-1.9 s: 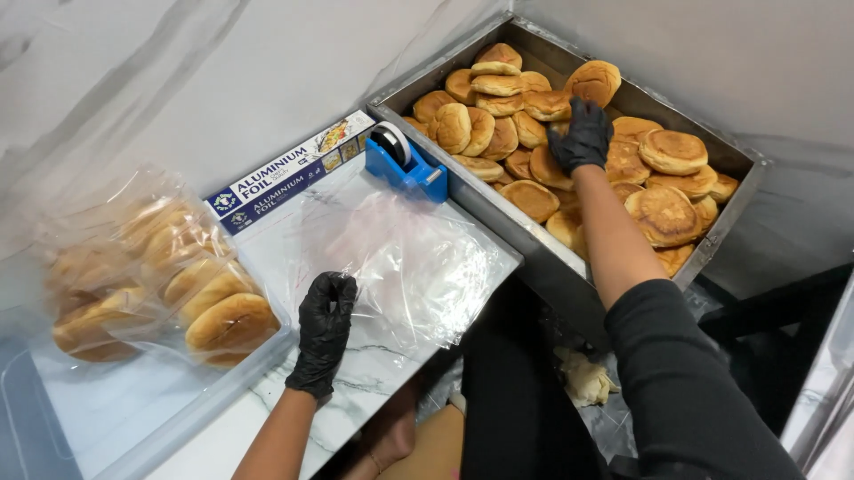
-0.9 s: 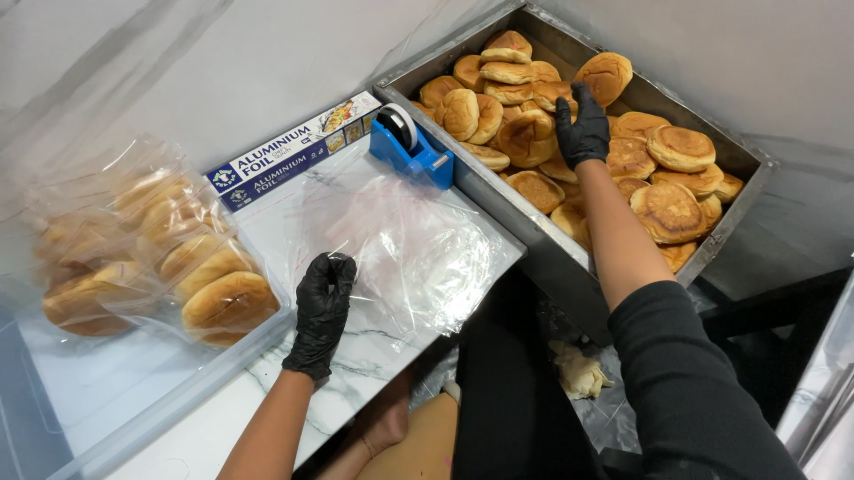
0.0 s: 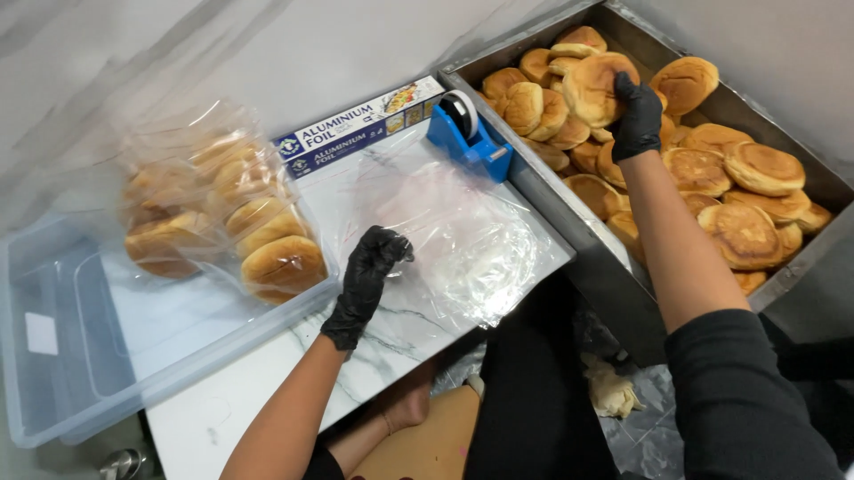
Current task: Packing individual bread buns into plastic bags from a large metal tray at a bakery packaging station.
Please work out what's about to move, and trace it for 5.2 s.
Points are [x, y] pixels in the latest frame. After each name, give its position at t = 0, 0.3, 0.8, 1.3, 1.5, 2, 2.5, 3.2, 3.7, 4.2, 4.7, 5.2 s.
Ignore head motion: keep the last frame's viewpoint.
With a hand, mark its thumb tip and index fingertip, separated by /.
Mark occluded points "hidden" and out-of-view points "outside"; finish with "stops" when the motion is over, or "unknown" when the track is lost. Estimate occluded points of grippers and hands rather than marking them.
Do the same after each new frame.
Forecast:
golden bread bun: [598, 89] [481, 113] [428, 200] [435, 220] [432, 226] [434, 245] [426, 262] [421, 276] [414, 265] [414, 266] [408, 279] [424, 226]
clear plastic bag: [456, 267] [457, 291] [452, 293] [448, 285] [442, 283] [442, 286] [432, 283] [426, 292] [418, 284] [418, 284] [412, 287] [426, 245]
left hand: [400, 242]/[398, 237] [407, 250]/[409, 243] [412, 245]/[418, 246] [405, 241]/[411, 243] [397, 238]/[402, 234] [398, 241]/[400, 231] [396, 240]/[397, 232] [419, 247]/[401, 244] [400, 236]/[385, 239] [399, 234]/[383, 239] [386, 233]/[375, 239] [405, 233]/[404, 210]
right hand: [617, 76]/[622, 80] [489, 115]/[505, 79] [443, 202]/[430, 159] [438, 206]/[416, 189] [439, 212]/[416, 191] [437, 232]/[411, 205] [432, 240]/[409, 219] [424, 231]/[414, 231] [431, 240]/[433, 226] [428, 254]/[415, 217] [432, 269]/[418, 234] [437, 210]/[441, 191]

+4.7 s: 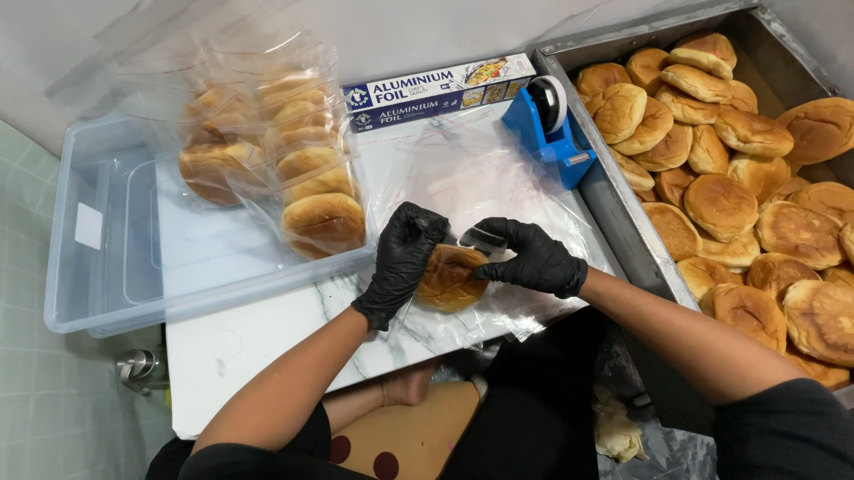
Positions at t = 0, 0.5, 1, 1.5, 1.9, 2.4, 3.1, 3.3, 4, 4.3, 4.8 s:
golden bread bun: [451, 277] [485, 228] [484, 231] [477, 248] [482, 257] [484, 268] [486, 248] [487, 250] [473, 259] [473, 260] [470, 266]
clear plastic bag: [451, 284] [478, 245] [476, 243] [474, 252] [482, 253] [488, 260] [494, 246] [495, 243] [487, 240] stops
left hand: [440, 221]/[427, 224] [461, 228]/[466, 202] [480, 249]/[481, 221] [483, 251]/[474, 231] [472, 264]/[474, 208] [473, 280]/[478, 214] [463, 240]/[470, 212] [456, 235]/[467, 210] [448, 214]/[463, 200] [449, 214]/[464, 198] [446, 224]/[463, 200]
right hand: [477, 271]/[472, 229] [500, 211]/[511, 191] [500, 207]/[508, 191] [510, 193]/[504, 208] [510, 192]/[505, 199] [510, 244]/[489, 227] [509, 222]/[502, 209] [507, 213]/[506, 219] [504, 208]/[515, 232] [503, 207]/[518, 233] [504, 211]/[511, 224]

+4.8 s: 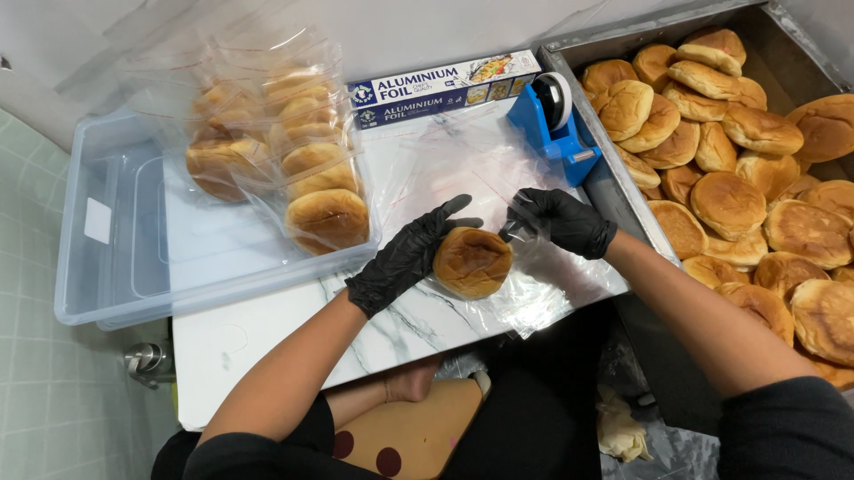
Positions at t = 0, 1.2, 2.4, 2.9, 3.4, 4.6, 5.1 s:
golden bread bun: [472, 261] [456, 227] [477, 222] [492, 211] [480, 224] [469, 212] [466, 210]
clear plastic bag: [486, 239] [465, 206] [476, 201] [491, 187] [479, 198] [469, 192] [465, 190]
left hand: [449, 219]/[466, 196] [442, 216]/[424, 175] [455, 220]/[454, 187] [493, 180]/[501, 183] [472, 233]/[474, 205] [454, 212]/[459, 197] [449, 210]/[453, 196]
right hand: [507, 207]/[514, 220] [523, 183]/[508, 176] [515, 190]/[511, 194] [529, 180]/[526, 181] [527, 190]/[523, 191] [498, 194]/[501, 205] [497, 200]/[504, 217]

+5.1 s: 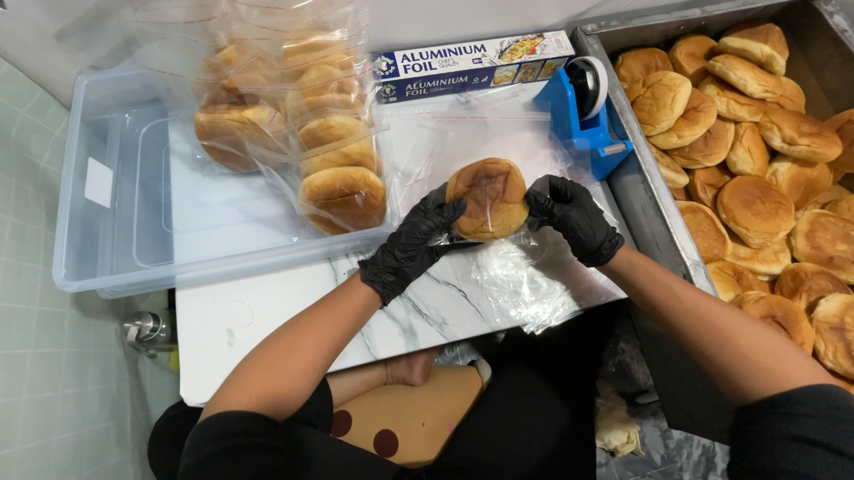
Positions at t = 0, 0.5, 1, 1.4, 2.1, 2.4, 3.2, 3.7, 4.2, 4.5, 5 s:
left hand: [473, 198]/[477, 183] [466, 194]/[471, 178] [472, 199]/[477, 182] [473, 198]/[478, 179] [474, 180]/[483, 152] [478, 182]/[491, 148] [467, 197]/[470, 176] [479, 200]/[483, 179] [486, 194]/[493, 176] [488, 197]/[492, 174] [491, 201]/[494, 174]
right hand: [519, 190]/[525, 208] [553, 170]/[555, 166] [487, 251]/[474, 222] [488, 245]/[476, 205] [490, 236]/[486, 180] [494, 232]/[490, 179] [532, 184]/[541, 138] [535, 184]/[529, 195] [539, 174]/[534, 196] [539, 173]/[535, 196] [529, 177]/[527, 194]

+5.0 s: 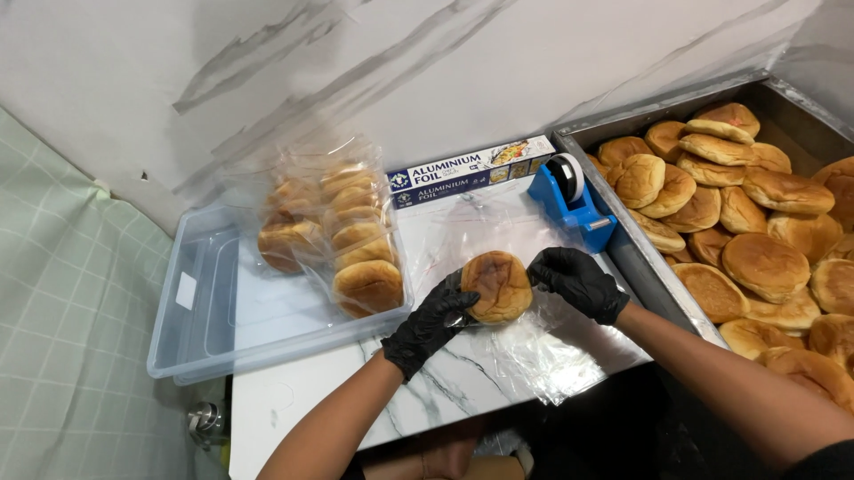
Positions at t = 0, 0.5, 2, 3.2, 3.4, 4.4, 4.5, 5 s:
golden bread bun: [495, 287] [496, 288] [491, 286] [483, 277] [480, 274] [515, 279] [525, 264] [538, 252]
clear plastic bag: [496, 265] [496, 268] [488, 267] [485, 258] [481, 256] [513, 261] [525, 248] [538, 238]
left hand: [491, 287]/[493, 264] [493, 288]/[495, 268] [491, 291]/[490, 270] [479, 281]/[477, 266] [478, 281]/[475, 266] [498, 299]/[492, 285] [491, 300]/[487, 291] [519, 341]/[497, 280]
right hand: [528, 263]/[529, 278] [529, 264]/[529, 279] [541, 247]/[536, 258] [531, 269]/[536, 289] [528, 272]/[532, 288] [513, 280]/[511, 268] [526, 263]/[524, 253] [536, 270]/[554, 241]

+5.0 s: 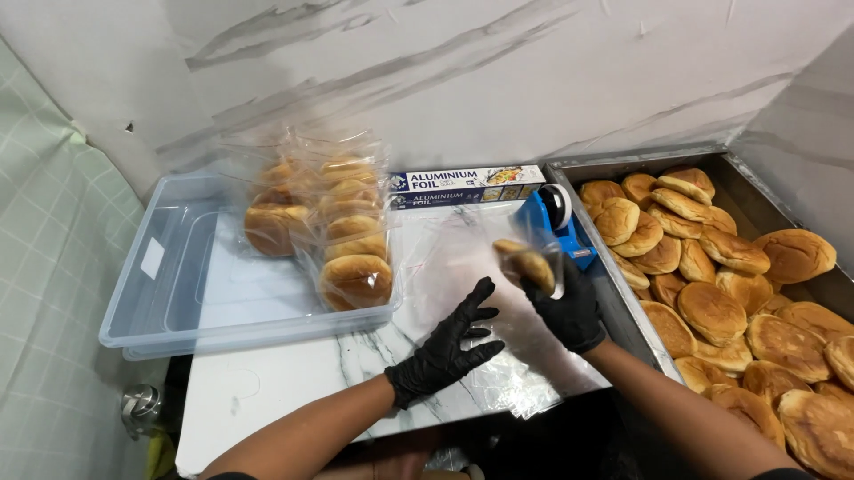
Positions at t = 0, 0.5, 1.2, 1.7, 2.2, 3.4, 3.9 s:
golden bread bun: [524, 267] [481, 278] [477, 291] [476, 301] [481, 299] [477, 311] [502, 298]
clear plastic bag: [526, 253] [475, 268] [475, 278] [476, 287] [481, 285] [477, 299] [501, 282]
left hand: [501, 347]/[486, 286] [482, 296]/[478, 277] [482, 281]/[478, 278] [482, 279]/[480, 285] [487, 293]/[480, 273] [447, 281]/[459, 258] [434, 273]/[465, 263]
right hand: [521, 283]/[540, 259] [466, 366]/[461, 309] [470, 357]/[458, 315] [482, 346]/[466, 291] [503, 289]/[505, 249] [493, 296]/[493, 270] [508, 283]/[508, 274]

